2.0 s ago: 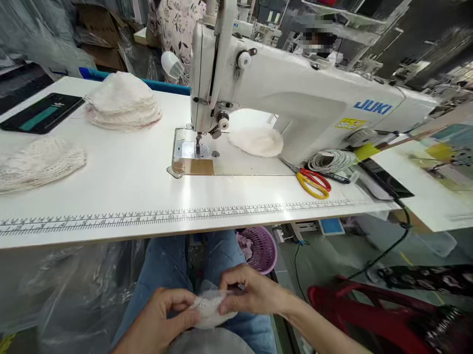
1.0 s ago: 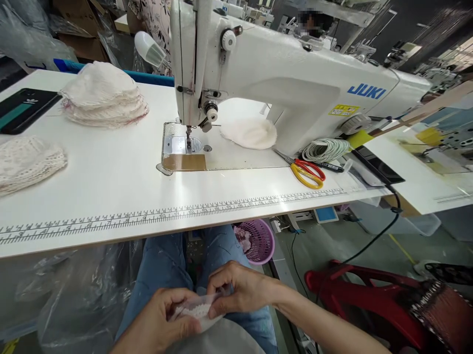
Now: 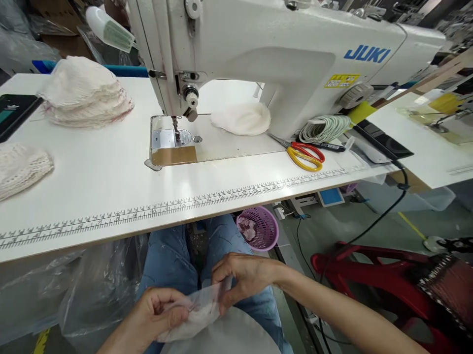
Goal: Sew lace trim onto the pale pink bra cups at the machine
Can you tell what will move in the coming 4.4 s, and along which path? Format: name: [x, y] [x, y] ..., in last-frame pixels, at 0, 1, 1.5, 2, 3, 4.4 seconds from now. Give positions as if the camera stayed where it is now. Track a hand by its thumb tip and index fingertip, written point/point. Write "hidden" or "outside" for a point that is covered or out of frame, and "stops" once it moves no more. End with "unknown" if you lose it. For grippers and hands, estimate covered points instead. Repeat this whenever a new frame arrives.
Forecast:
pale pink lace bra cup with sheer mesh: [194, 314] [198, 310] [197, 303] [194, 307] [181, 284] [197, 296]
right hand: [222, 322]/[218, 307] [224, 315]/[215, 305] [215, 309]/[213, 301] [209, 313]/[207, 301] [187, 278]/[191, 285] [215, 273]/[218, 274]

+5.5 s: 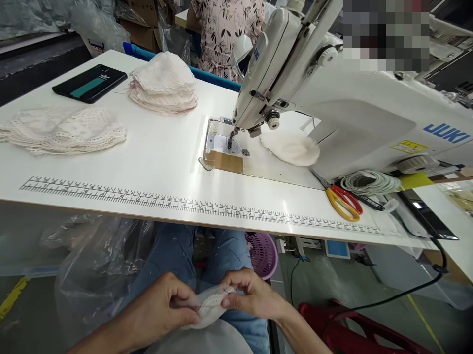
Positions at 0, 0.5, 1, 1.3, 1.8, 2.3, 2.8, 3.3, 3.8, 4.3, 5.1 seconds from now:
pale pink lace bra cup with sheer mesh: [209, 306] [209, 311] [202, 317] [204, 316] [205, 314] [201, 313] [203, 315] [205, 321] [207, 320] [203, 323] [204, 317]
left hand: [197, 317]/[194, 332] [200, 320]/[191, 333] [196, 323]/[186, 335] [196, 326]/[178, 334] [203, 324]/[189, 331] [195, 317]/[186, 328] [197, 320]/[190, 335] [203, 328]/[196, 340] [195, 330]/[194, 337] [184, 334]/[198, 337] [195, 323]/[195, 335]
right hand: [221, 304]/[220, 303] [215, 308]/[216, 310] [212, 328]/[214, 311] [212, 318]/[215, 311] [210, 320]/[216, 313] [214, 323]/[212, 309] [214, 318]/[207, 315] [218, 318]/[217, 313] [218, 315]/[217, 314] [215, 315]/[217, 312] [212, 321]/[214, 311]

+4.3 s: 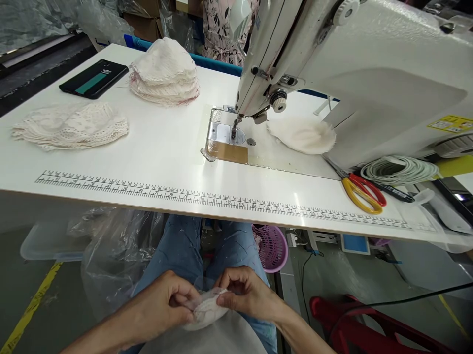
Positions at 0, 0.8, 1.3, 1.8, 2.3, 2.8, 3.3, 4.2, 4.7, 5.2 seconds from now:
pale pink lace bra cup with sheer mesh: [207, 310] [207, 305] [204, 307] [207, 311] [211, 309] [213, 307] [210, 308] [205, 298] [203, 300] [215, 291]
left hand: [188, 319]/[202, 323] [199, 310]/[200, 321] [197, 312]/[203, 322] [200, 312]/[201, 324] [204, 310]/[196, 327] [197, 323]/[205, 313] [200, 306]/[202, 315] [209, 298]/[200, 304] [217, 301]/[195, 302] [228, 273]/[203, 294]
right hand: [218, 303]/[221, 300] [216, 309]/[219, 299] [210, 310]/[213, 300] [216, 306]/[222, 295] [217, 306]/[223, 295] [221, 303]/[226, 293] [221, 304]/[225, 290] [218, 302]/[219, 283] [229, 276]/[228, 282] [255, 275]/[251, 280]

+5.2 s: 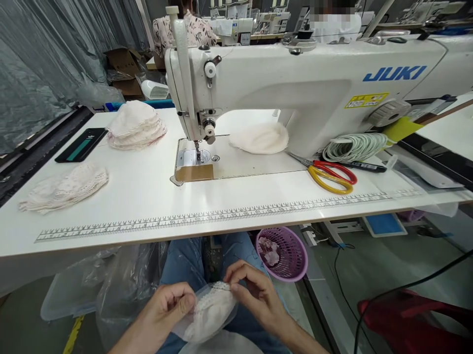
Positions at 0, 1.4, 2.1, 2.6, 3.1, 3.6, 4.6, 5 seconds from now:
pale pink lace bra cup with sheer mesh: [208, 312] [275, 191] stops
pale pink lace bra cup with sheer mesh: hidden [184, 285] [190, 305] [199, 305] [227, 295] [222, 298] [222, 314] [221, 315]
right hand: [233, 284]/[230, 291] [189, 277]/[194, 275] [215, 284]/[215, 282] [214, 295]/[215, 307] [264, 290]/[252, 294] [247, 297]/[247, 298] [238, 283]/[224, 290] [247, 317]/[232, 319]

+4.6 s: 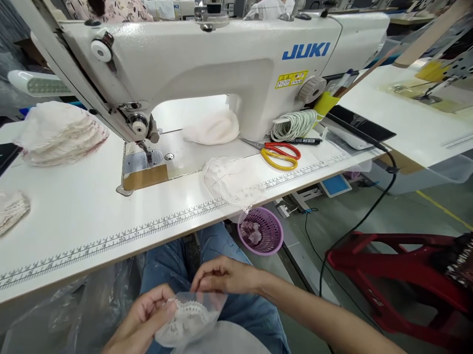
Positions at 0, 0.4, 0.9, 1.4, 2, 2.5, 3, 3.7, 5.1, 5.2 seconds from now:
pale pink lace bra cup with sheer mesh: [188, 319] [187, 320] [184, 316] [181, 323] [175, 340] [170, 330] [108, 291] [127, 184] [135, 153] [137, 154]
right hand: [200, 282]/[193, 291] [208, 315]/[204, 317] [223, 286]/[229, 290] [192, 324]/[199, 318] [188, 345]/[193, 335] [185, 341]/[187, 326] [142, 274]/[124, 275] [140, 171]/[147, 180] [154, 165]/[150, 162] [153, 163]/[150, 163]

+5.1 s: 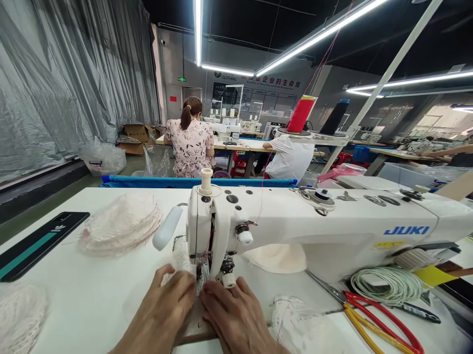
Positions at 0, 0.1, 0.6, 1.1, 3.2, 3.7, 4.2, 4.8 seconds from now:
pale pink lace bra cup with sheer mesh: [303, 327] [303, 327] [303, 327] [303, 327] outside outside outside hidden
pale pink lace bra cup with sheer mesh: [186, 270] [187, 270] [188, 269] [170, 296] hidden hidden hidden hidden
left hand: [197, 298]/[201, 302] [192, 309]/[201, 310] [183, 284]/[196, 294] [182, 274]/[170, 284] unknown
right hand: [207, 304]/[202, 295] [208, 303]/[202, 297] [205, 304]/[204, 296] [205, 329]/[202, 322] unknown

